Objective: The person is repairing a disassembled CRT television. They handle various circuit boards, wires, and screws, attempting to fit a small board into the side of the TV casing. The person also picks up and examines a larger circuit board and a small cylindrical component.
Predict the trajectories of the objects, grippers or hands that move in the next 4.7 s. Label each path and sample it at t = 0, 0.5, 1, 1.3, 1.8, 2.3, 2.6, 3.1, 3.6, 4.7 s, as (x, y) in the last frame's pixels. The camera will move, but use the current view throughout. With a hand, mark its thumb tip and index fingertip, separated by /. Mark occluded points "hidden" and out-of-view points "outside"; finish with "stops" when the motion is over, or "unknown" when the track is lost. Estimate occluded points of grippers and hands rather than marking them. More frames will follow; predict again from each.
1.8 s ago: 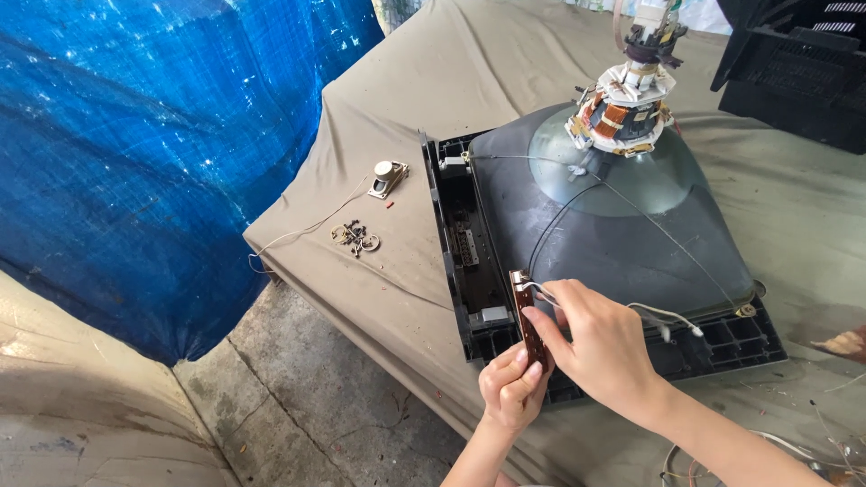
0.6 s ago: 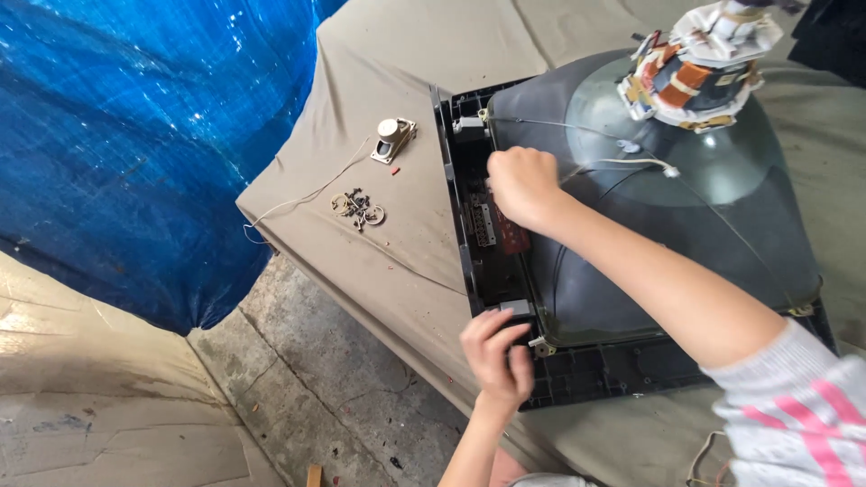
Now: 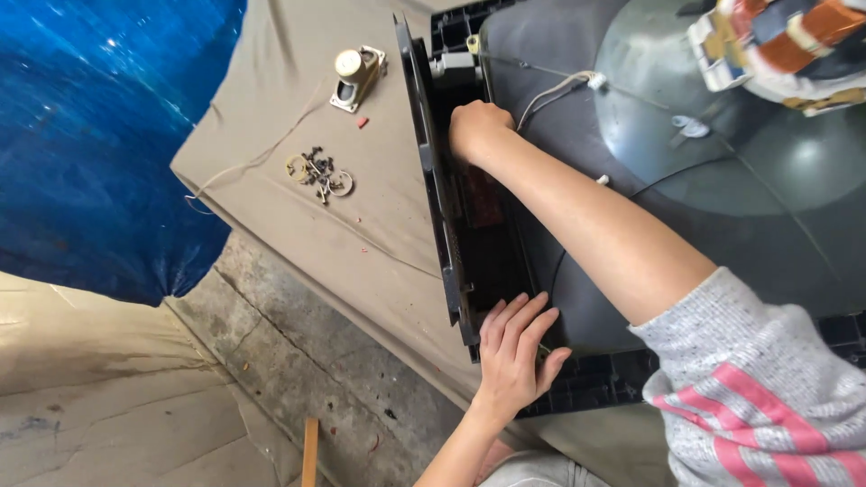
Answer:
left hand: (565, 351)/(553, 312) (557, 328)/(552, 303) (555, 325)/(555, 303) (554, 325)/(554, 303) (553, 324)/(555, 303) (553, 323)/(555, 302) (552, 321)/(554, 302) (552, 322)/(554, 303) (530, 351)/(542, 333) (323, 240)/(301, 236)
right hand: (471, 157)/(465, 137) (468, 152)/(460, 145) (471, 155)/(463, 146) (471, 162)/(462, 150) (465, 162)/(456, 154) (465, 152)/(456, 157) (465, 151)/(453, 156) (461, 151)/(445, 144) (460, 143)/(461, 142) (364, 318)/(383, 267)

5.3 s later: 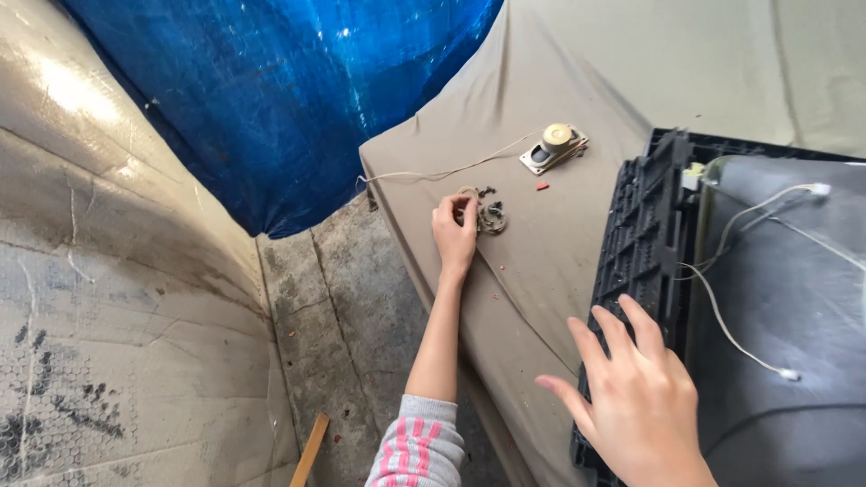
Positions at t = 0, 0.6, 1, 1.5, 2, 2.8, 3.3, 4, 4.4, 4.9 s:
small brown circuit board with wires: hidden hidden hidden hidden (690, 294) (732, 339) (779, 390) outside outside outside
small dark screw: hidden (461, 192) (469, 192) (468, 194) (485, 197) (533, 438) outside outside outside outside
left hand: (472, 201)/(472, 202) (457, 197)/(459, 190) (464, 197)/(468, 190) (461, 196)/(462, 196) (481, 197)/(480, 195) (524, 424)/(531, 440) outside outside outside outside
right hand: (539, 376)/(578, 324) (544, 365)/(580, 312) (544, 367)/(582, 313) (545, 368)/(582, 311) (546, 379)/(608, 312) (662, 273)/(654, 262) (855, 392)/outside unknown

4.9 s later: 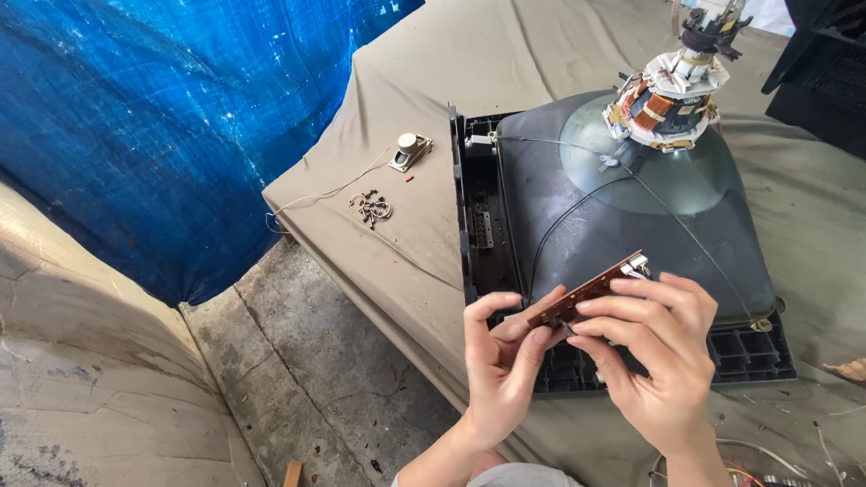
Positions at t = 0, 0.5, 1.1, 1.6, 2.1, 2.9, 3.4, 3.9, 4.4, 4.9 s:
small brown circuit board with wires: (586, 294) (594, 310) (594, 306) (600, 307) (603, 306) (605, 313) (601, 310) (597, 308) stops
small dark screw: (567, 329) (572, 336) (571, 345) (572, 347) (576, 343) (585, 340) (578, 338) hidden hidden hidden
left hand: (538, 333)/(521, 309) (554, 344)/(540, 317) (562, 350)/(544, 333) (555, 356)/(540, 332) (561, 356)/(545, 333) (568, 350)/(557, 329) (563, 345)/(569, 316) stops
right hand: (577, 334)/(579, 330) (587, 332)/(589, 333) (581, 340)/(604, 324) (576, 343)/(591, 338) (581, 342)/(590, 340) (592, 339)/(597, 338) (584, 332)/(593, 338) (580, 344)/(594, 333) (581, 332)/(593, 338) (580, 338)/(587, 332)

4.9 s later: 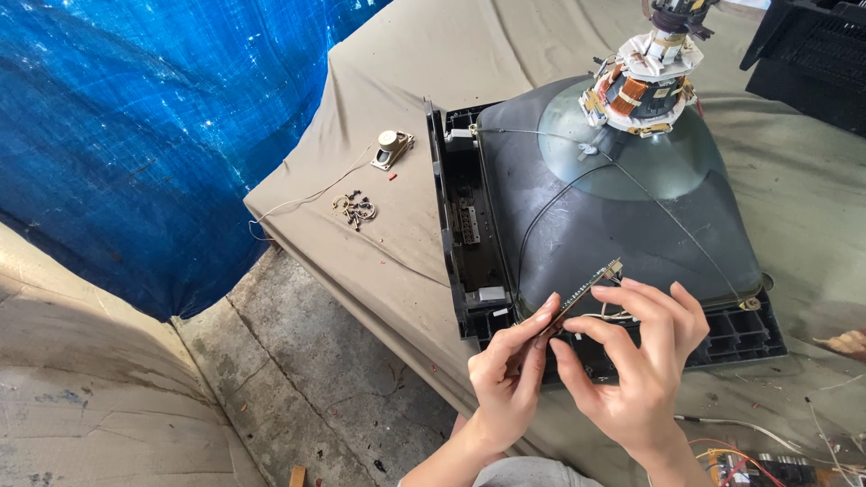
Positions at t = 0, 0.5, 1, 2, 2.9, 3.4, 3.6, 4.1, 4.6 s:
small brown circuit board with wires: (571, 304) (564, 298) (562, 326) hidden hidden hidden hidden hidden hidden
left hand: (540, 340)/(545, 315) (531, 336)/(538, 314) (531, 328)/(546, 314) (337, 226)/(328, 221) (339, 218)/(337, 211) (351, 205)/(342, 199) (355, 206)/(344, 200) (329, 190)/(331, 196) (344, 201)/(340, 196)
right hand: (561, 336)/(569, 328) (558, 329)/(572, 333) (582, 352)/(578, 352) (437, 230)/(423, 212) (360, 164)/(363, 154) (383, 173)/(392, 172) stops

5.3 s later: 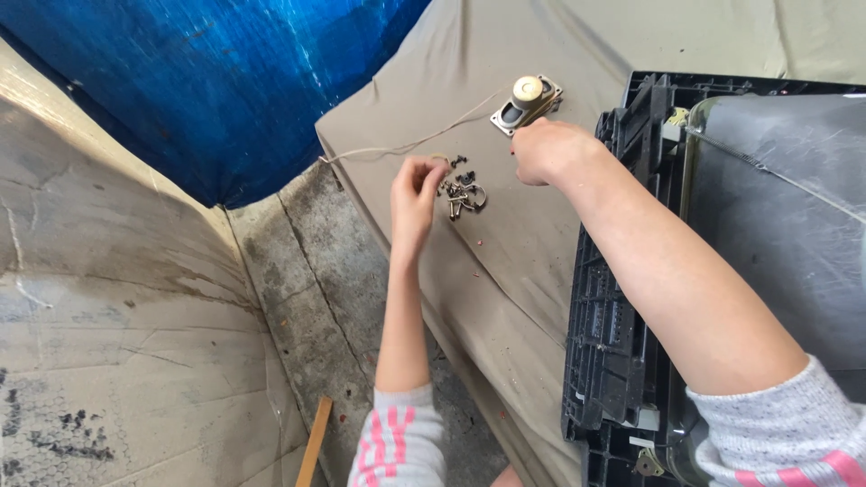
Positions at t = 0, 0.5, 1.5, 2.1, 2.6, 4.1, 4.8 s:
small dark screw: (445, 168) (486, 427) outside outside outside outside outside
left hand: (446, 164)/(443, 166) (485, 417)/(484, 404) outside outside outside outside outside
right hand: (525, 170)/(536, 166) (473, 189)/(462, 188) outside outside outside outside outside

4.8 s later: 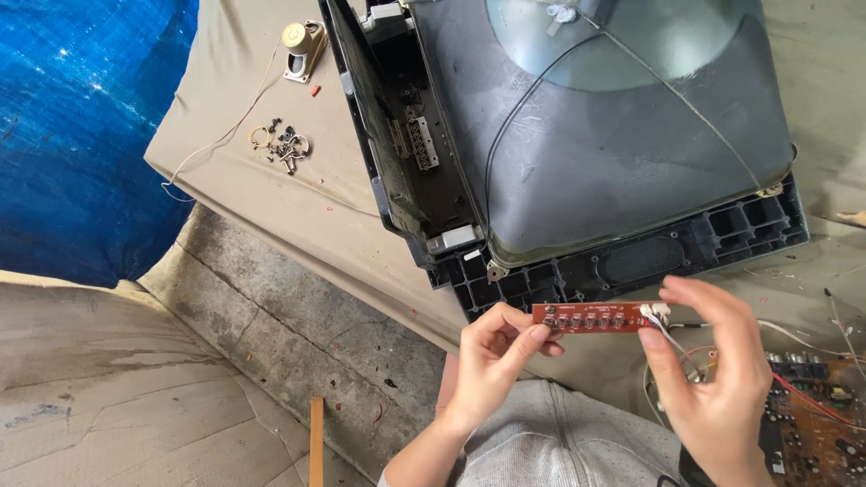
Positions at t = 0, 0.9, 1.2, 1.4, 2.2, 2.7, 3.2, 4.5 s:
small brown circuit board with wires: (598, 318) (616, 348) (570, 286) (566, 281) (557, 295) (395, 134) (409, 135) (399, 131)
left hand: (542, 331)/(536, 334) (568, 363)/(580, 351) (535, 322)/(545, 307) (546, 336)/(547, 303) (514, 386)/(532, 322) (401, 328)/(412, 303) (388, 317)/(402, 296) (391, 322)/(403, 301)
right hand: (653, 327)/(674, 288) (661, 331)/(655, 300) (611, 347)/(633, 329) (569, 358)/(577, 325) (563, 351)/(566, 333) (404, 150)/(409, 153) (432, 173)/(435, 179) (412, 131)/(409, 151)

